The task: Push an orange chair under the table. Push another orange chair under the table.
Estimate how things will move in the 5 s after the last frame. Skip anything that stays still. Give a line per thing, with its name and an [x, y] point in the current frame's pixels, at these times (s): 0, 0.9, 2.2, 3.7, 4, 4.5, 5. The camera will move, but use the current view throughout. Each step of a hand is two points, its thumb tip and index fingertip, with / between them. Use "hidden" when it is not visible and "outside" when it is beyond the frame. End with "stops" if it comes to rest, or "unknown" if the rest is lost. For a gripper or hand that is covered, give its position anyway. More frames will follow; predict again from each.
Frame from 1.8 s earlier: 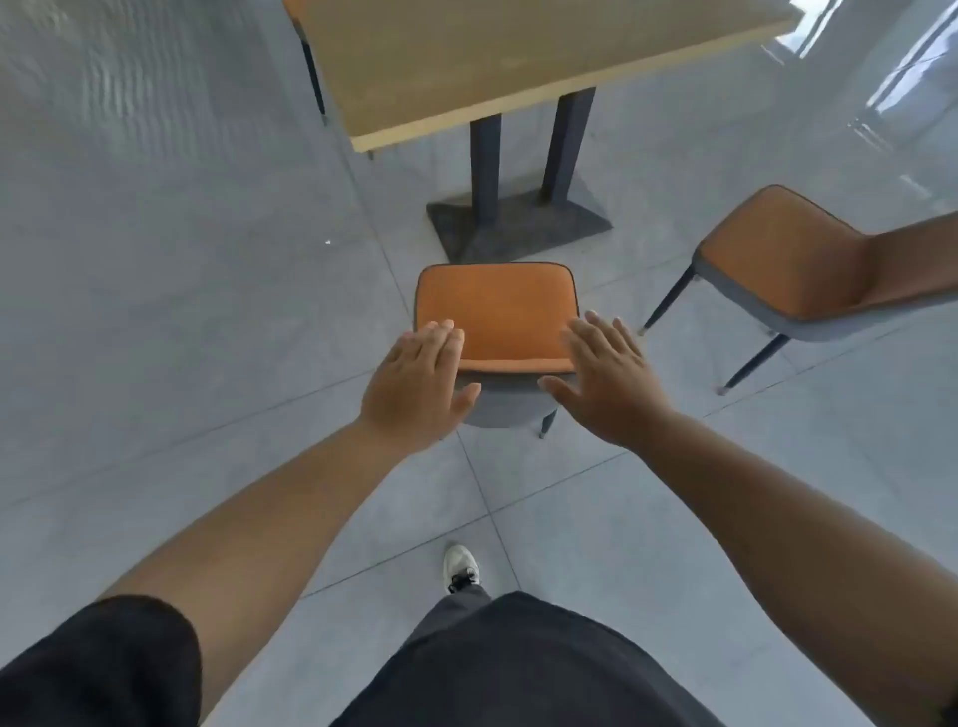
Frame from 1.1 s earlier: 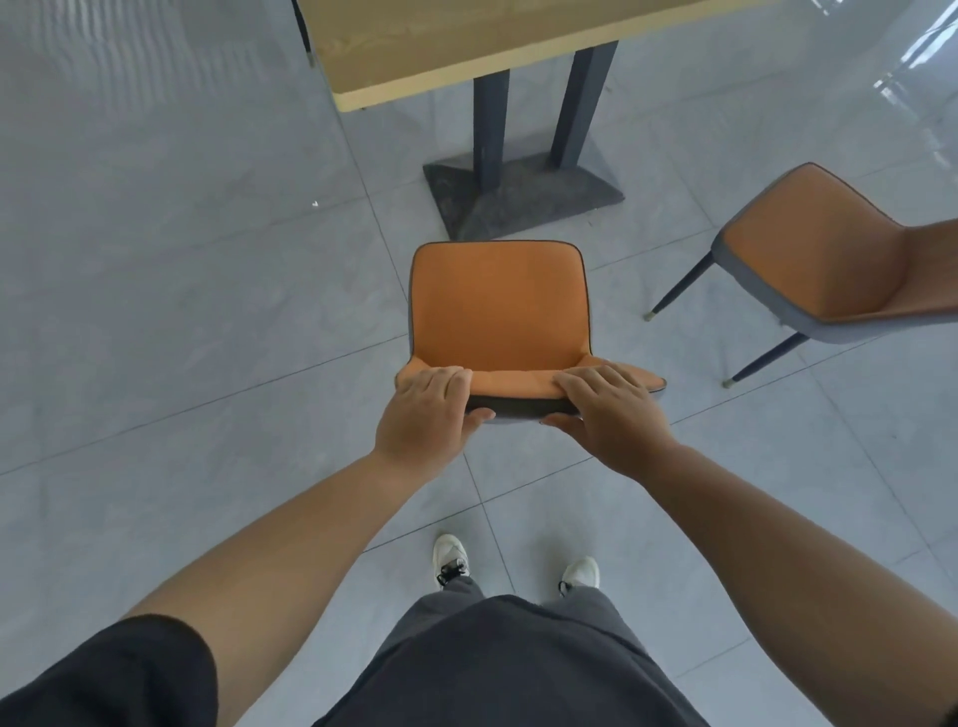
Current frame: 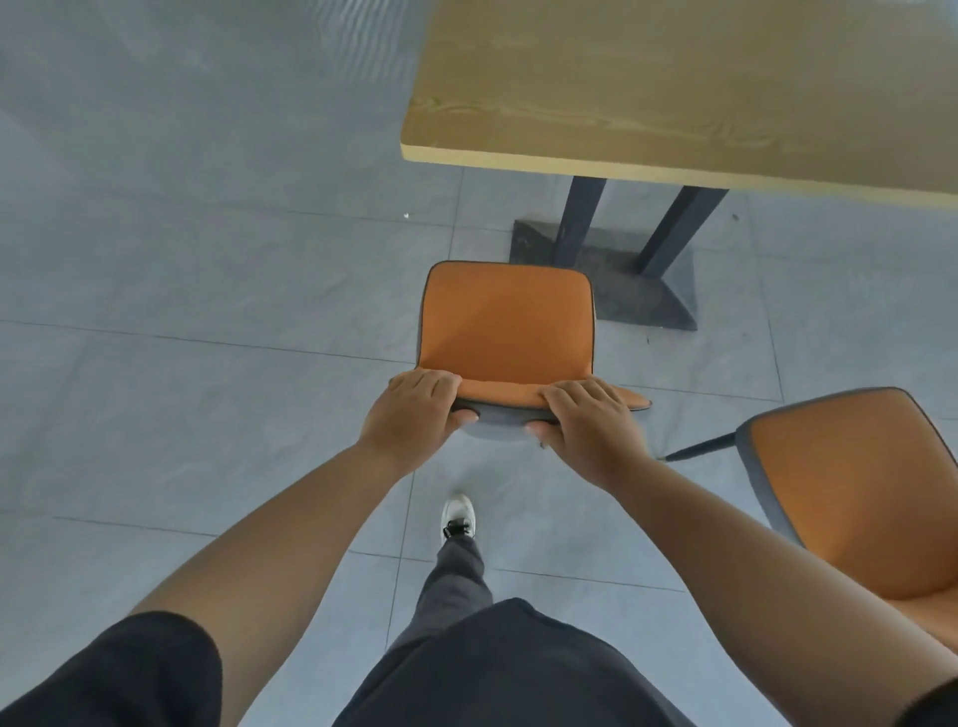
orange chair with grey back: [509, 348] [497, 277] [505, 299] stops
orange chair with grey back: [861, 502] [861, 502] [861, 502] [861, 502] [855, 505] [846, 491] [801, 431]
left hand: [468, 414]/[450, 389] [439, 297]/[424, 280] [838, 513]/[845, 459] outside outside outside outside
right hand: [534, 423]/[553, 406] [495, 303]/[516, 300] [947, 593]/outside outside outside outside outside

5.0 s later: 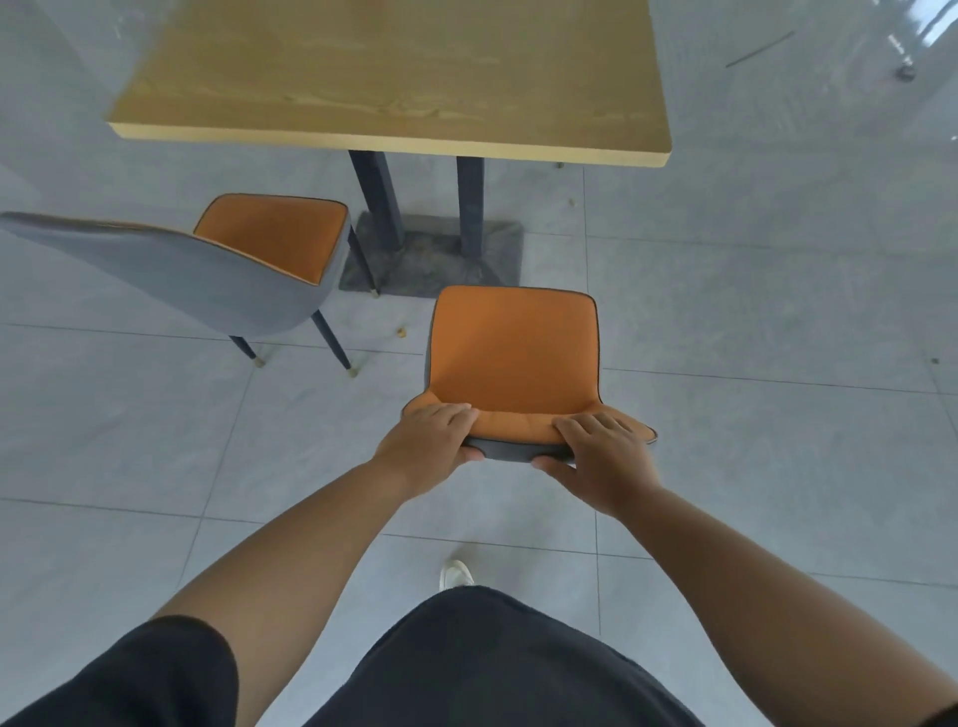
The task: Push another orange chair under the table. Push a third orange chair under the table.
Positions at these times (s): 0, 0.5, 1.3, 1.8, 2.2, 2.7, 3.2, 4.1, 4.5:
orange chair with grey back: [516, 375] [515, 322] [516, 285] [515, 293] [517, 293] [503, 294] [503, 294] [503, 294] hidden
left hand: [479, 450]/[471, 407] [476, 352]/[473, 317] [484, 277]/[482, 251] [484, 280]/[478, 264] [485, 278]/[473, 271] [620, 228]/[611, 203] [797, 195]/[785, 170] [823, 32]/[813, 13] outside
right hand: [537, 457]/[563, 436] [531, 352]/[555, 343] [534, 276]/[556, 274] [531, 282]/[555, 279] [528, 279]/[547, 272] [677, 243]/[692, 233] [873, 203]/[888, 183] [874, 41]/[888, 29] outside

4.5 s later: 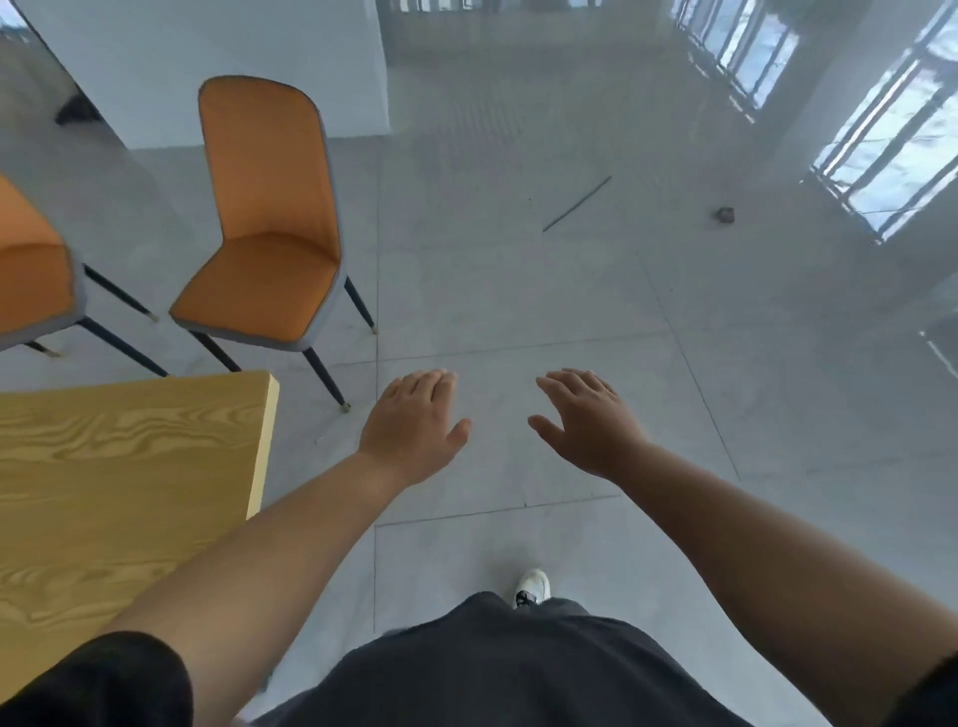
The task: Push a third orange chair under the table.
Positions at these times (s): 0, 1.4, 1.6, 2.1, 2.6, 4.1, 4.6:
orange chair with grey back: [269, 240] [269, 240] [269, 240] [269, 240] [268, 236] [214, 281] [214, 322]
left hand: [463, 418]/[442, 375] [375, 83]/[350, 84] [348, 73]/[321, 80] [283, 67]/[257, 79] [267, 80]/[259, 103] [184, 108]/[209, 135] [169, 139]/[200, 171]
right hand: [534, 416]/[544, 378] [406, 65]/[397, 62] [368, 52]/[357, 51] [286, 51]/[270, 51] [242, 73]/[223, 82] [164, 105]/[157, 136] [148, 139]/[141, 173]

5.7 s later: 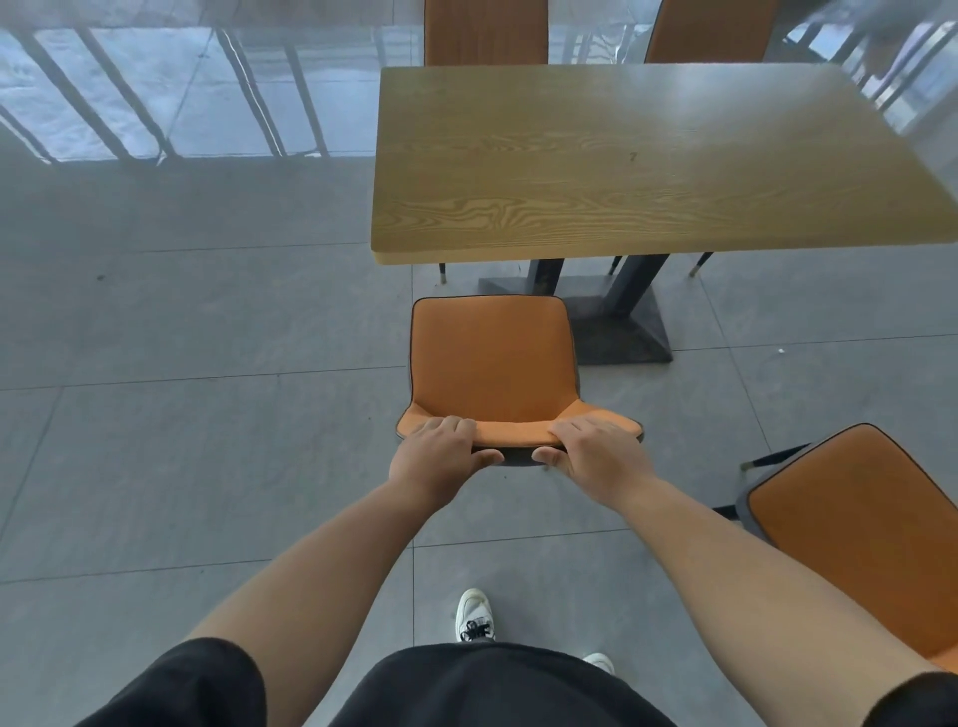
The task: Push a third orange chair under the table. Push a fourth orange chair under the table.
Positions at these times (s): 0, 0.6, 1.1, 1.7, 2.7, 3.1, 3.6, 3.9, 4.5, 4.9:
orange chair with grey back: [868, 532] [868, 532] [868, 532] [868, 532] [884, 548] [894, 555] [854, 528] [824, 495] [815, 424] [813, 371]
left hand: [498, 451]/[467, 442] [631, 500]/[620, 451] outside outside outside outside outside outside outside outside
right hand: [536, 447]/[555, 438] [695, 508]/[717, 468] outside outside outside outside outside outside outside outside

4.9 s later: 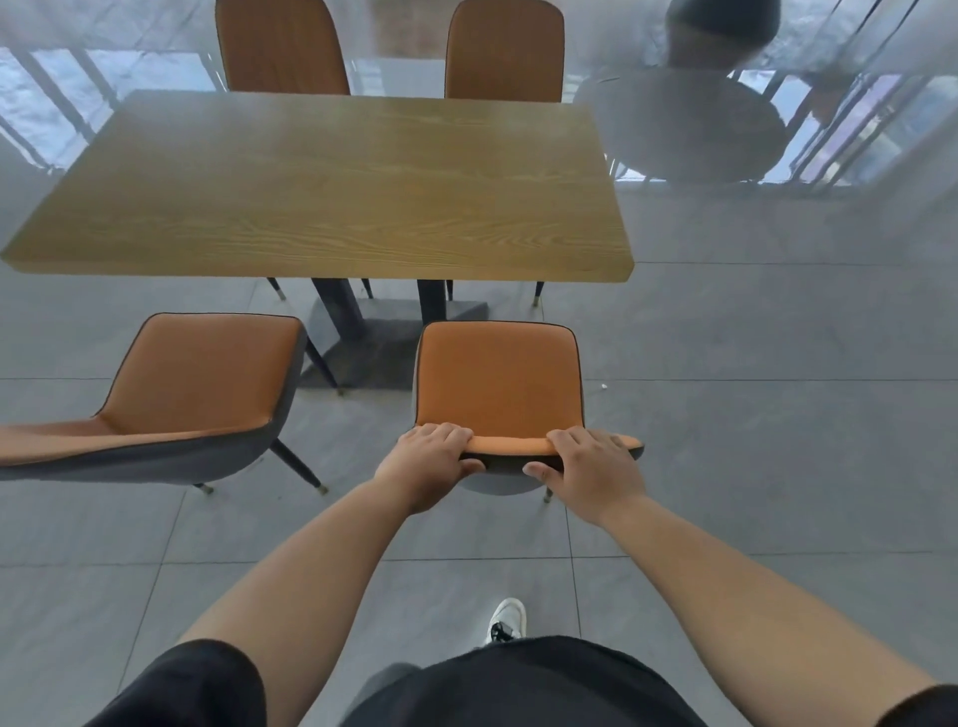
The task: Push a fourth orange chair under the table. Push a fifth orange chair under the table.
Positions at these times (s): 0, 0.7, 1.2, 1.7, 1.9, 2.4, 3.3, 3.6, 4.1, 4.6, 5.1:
orange chair with grey back: [501, 406] [505, 395] [505, 393] [505, 404] [508, 419] [506, 452] [513, 458] stops
left hand: [480, 458]/[469, 434] [495, 444]/[481, 424] [495, 442]/[475, 422] [489, 461]/[471, 461] [490, 489]/[472, 487] [486, 557]/[462, 554] [336, 604]/[312, 558] [62, 663]/[37, 616] outside outside outside
right hand: [528, 460]/[553, 446] [539, 444]/[563, 423] [551, 445]/[566, 417] [571, 462]/[586, 461] [572, 492]/[586, 486] [574, 563]/[588, 549] [423, 591]/[442, 525] [189, 635]/[227, 558] outside outside outside/[25, 447]

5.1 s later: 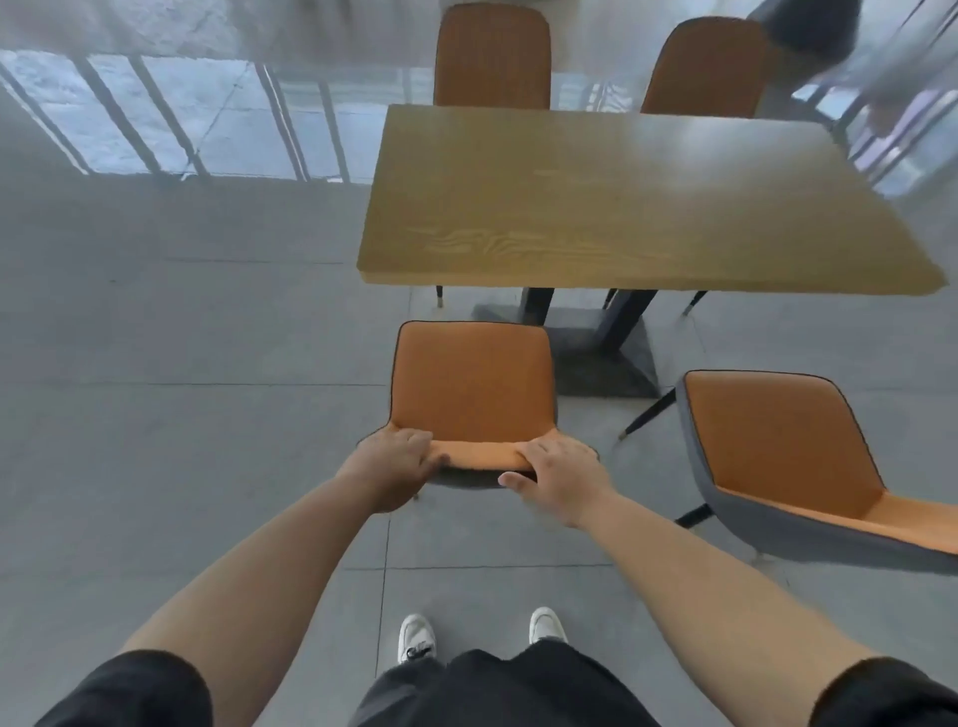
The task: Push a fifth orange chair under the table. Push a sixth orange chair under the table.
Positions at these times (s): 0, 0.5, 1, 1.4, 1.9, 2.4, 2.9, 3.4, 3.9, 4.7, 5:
orange chair with grey back: [473, 405] [474, 406] [482, 432] [494, 451] [495, 456] [494, 456] [492, 451] [492, 455] [505, 450] stops
left hand: [446, 449]/[428, 445] [446, 468]/[434, 451] [460, 522]/[445, 506] [479, 567]/[461, 549] [484, 584]/[466, 563] [487, 583]/[466, 565] [486, 572]/[466, 551] [474, 584]/[451, 541] [282, 555]/[268, 502] [53, 373]/[48, 338] [62, 273]/[54, 247]
right hand: [502, 471]/[517, 453] [498, 473]/[518, 458] [520, 526]/[543, 522] [544, 576]/[568, 569] [551, 597]/[573, 582] [552, 590]/[570, 572] [550, 581]/[568, 564] [555, 593]/[570, 558] [356, 554]/[391, 491] [132, 370]/[169, 330] [125, 267]/[153, 236]

